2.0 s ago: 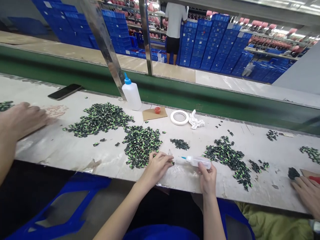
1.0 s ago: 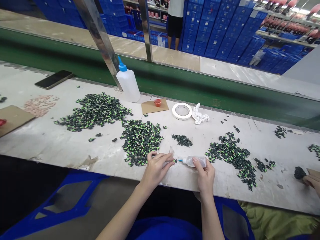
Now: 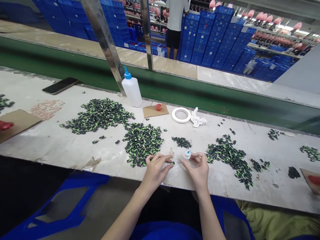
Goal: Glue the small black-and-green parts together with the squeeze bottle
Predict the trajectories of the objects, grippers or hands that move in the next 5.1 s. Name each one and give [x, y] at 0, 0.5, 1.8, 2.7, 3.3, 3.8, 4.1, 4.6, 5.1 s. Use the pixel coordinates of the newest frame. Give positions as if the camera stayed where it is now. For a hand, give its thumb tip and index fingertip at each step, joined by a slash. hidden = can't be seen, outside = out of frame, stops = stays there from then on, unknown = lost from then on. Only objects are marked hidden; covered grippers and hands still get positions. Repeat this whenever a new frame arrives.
small black-and-green part: [173, 163] [172, 163] [180, 169] [186, 181] [208, 166] hidden hidden hidden hidden
left hand: [171, 163]/[173, 157] [172, 164]/[172, 160] [177, 171]/[181, 170] [184, 183]/[187, 183] [169, 161]/[172, 158] [161, 145]/[162, 148] [164, 145]/[167, 148] [172, 155]/[174, 157] [186, 161]/[183, 152]
right hand: [182, 159]/[192, 157] [197, 147]/[197, 144] [183, 172]/[181, 171] [186, 181]/[191, 173] [209, 169]/[210, 168] [180, 161]/[186, 152] [180, 158]/[183, 153] [183, 164]/[188, 158] [178, 159]/[183, 155]

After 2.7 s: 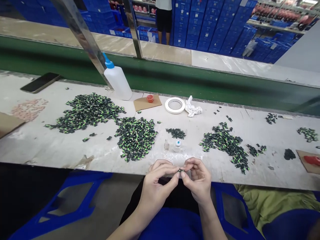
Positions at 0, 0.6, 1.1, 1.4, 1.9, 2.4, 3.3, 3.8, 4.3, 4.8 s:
small squeeze bottle with blue nozzle: [178, 145] [178, 145] [178, 145] [178, 145] [184, 146] [178, 143] [169, 132] [183, 132] stops
crumpled white tissue: [192, 108] [192, 108] [192, 108] [192, 108] [192, 108] [192, 108] [189, 118] [192, 122] [196, 123] [197, 128]
small black-and-green part: [181, 171] [203, 155] hidden hidden hidden hidden hidden hidden hidden hidden
left hand: [178, 173]/[181, 173] [163, 153]/[166, 149] [155, 137]/[157, 141] [157, 137]/[161, 139] [167, 147]/[169, 148] [180, 152]/[177, 142] [176, 138]/[170, 133] [186, 138]/[181, 132] [185, 137]/[181, 131] [181, 135]/[180, 133]
right hand: [180, 171]/[186, 163] [205, 158]/[206, 156] [175, 152]/[181, 143] [175, 148]/[178, 144] [177, 154]/[182, 148] [173, 150]/[177, 146] [194, 120]/[192, 121] [198, 130]/[193, 126] [198, 132]/[193, 129] [195, 134]/[190, 134]

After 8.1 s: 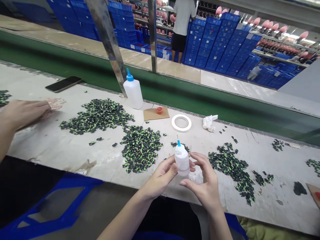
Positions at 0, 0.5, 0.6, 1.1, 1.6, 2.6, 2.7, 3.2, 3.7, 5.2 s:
small squeeze bottle with blue nozzle: [182, 160] [188, 172] [188, 174] [192, 179] [204, 172] [211, 177] [210, 176] [201, 175] [194, 172] [195, 164]
small black-and-green part: hidden [167, 162] [167, 162] [167, 162] [168, 162] [169, 163] [173, 168] [175, 172] stops
left hand: [178, 163]/[191, 157] [188, 174]/[196, 163] [189, 176]/[196, 164] [188, 182]/[195, 169] [169, 158]/[173, 151] [168, 163]/[172, 165] [172, 167]/[175, 169] [173, 172]/[176, 169] [174, 169]/[175, 165] [174, 171]/[175, 168]
right hand: [181, 178]/[190, 156] [181, 179]/[189, 168] [182, 179]/[188, 169] [182, 181]/[187, 171] [196, 178]/[198, 172] [215, 174]/[210, 175] [214, 174]/[210, 175] [203, 171]/[201, 176] [196, 168]/[196, 177] [193, 168]/[199, 166]

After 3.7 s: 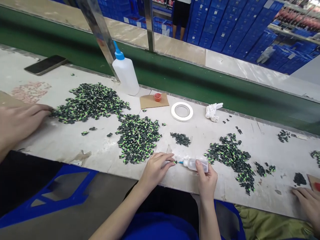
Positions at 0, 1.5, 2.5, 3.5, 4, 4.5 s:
small squeeze bottle with blue nozzle: [195, 165] [197, 157] [183, 153] stops
small black-and-green part: [175, 162] [175, 162] [174, 165] [179, 169] [182, 179] [180, 182]
left hand: [174, 161]/[175, 156] [174, 162]/[175, 159] [173, 163]/[177, 164] [174, 170]/[180, 171] [179, 181]/[183, 181] [180, 186]/[182, 184]
right hand: [197, 161]/[196, 168] [194, 160]/[200, 158] [190, 145]/[190, 147] [181, 174]/[178, 171] [182, 182]/[188, 172] [180, 186]/[189, 177]

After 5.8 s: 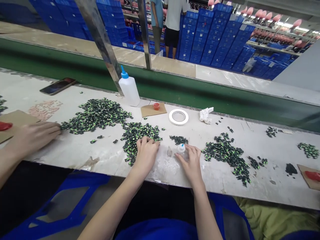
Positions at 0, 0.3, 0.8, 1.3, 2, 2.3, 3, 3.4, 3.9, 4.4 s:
small squeeze bottle with blue nozzle: [182, 150] [190, 156] [204, 162] [198, 163] [192, 162] [192, 162] [191, 162] [191, 162] [198, 161] [174, 152]
left hand: [156, 146]/[161, 149] [166, 151]/[168, 155] [173, 163]/[175, 161] [172, 162]/[174, 161] [171, 161]/[174, 161] [171, 161]/[173, 161] [171, 161]/[173, 161] [171, 161]/[173, 161] [171, 161]/[174, 161] [165, 162]/[169, 160]
right hand: [176, 154]/[181, 147] [183, 158]/[189, 156] [207, 160]/[203, 162] [198, 159]/[197, 164] [191, 159]/[191, 165] [192, 159]/[191, 164] [191, 159]/[190, 164] [192, 159]/[191, 165] [199, 159]/[197, 162] [169, 158]/[177, 148]

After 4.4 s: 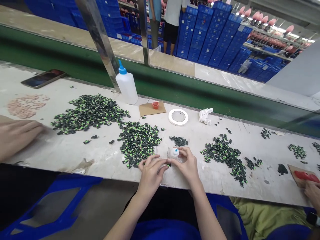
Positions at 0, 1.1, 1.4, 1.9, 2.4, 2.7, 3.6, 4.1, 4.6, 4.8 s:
small squeeze bottle with blue nozzle: [175, 154] [176, 154] [176, 154] [176, 154] [176, 154] [176, 154] [179, 156] [202, 164] [191, 163] [191, 163]
small black-and-green part: [169, 164] [175, 170] [178, 171] [180, 173] [183, 180] [185, 179] hidden hidden hidden hidden
tiny black piece: hidden [184, 167] [182, 171] [180, 172] [183, 179] [186, 179] hidden hidden hidden hidden
left hand: [165, 164]/[169, 162] [174, 170]/[176, 169] [175, 171]/[178, 169] [176, 172]/[181, 173] [180, 181]/[185, 180] [182, 181]/[184, 177] [161, 147]/[162, 151] [170, 166]/[172, 166] stops
right hand: [170, 160]/[178, 150] [185, 171]/[182, 169] [182, 175]/[179, 170] [181, 177]/[180, 174] [183, 181]/[186, 171] [187, 182]/[190, 173] [173, 158]/[178, 154] [203, 163]/[202, 165] [191, 158]/[192, 164] [191, 159]/[191, 164]

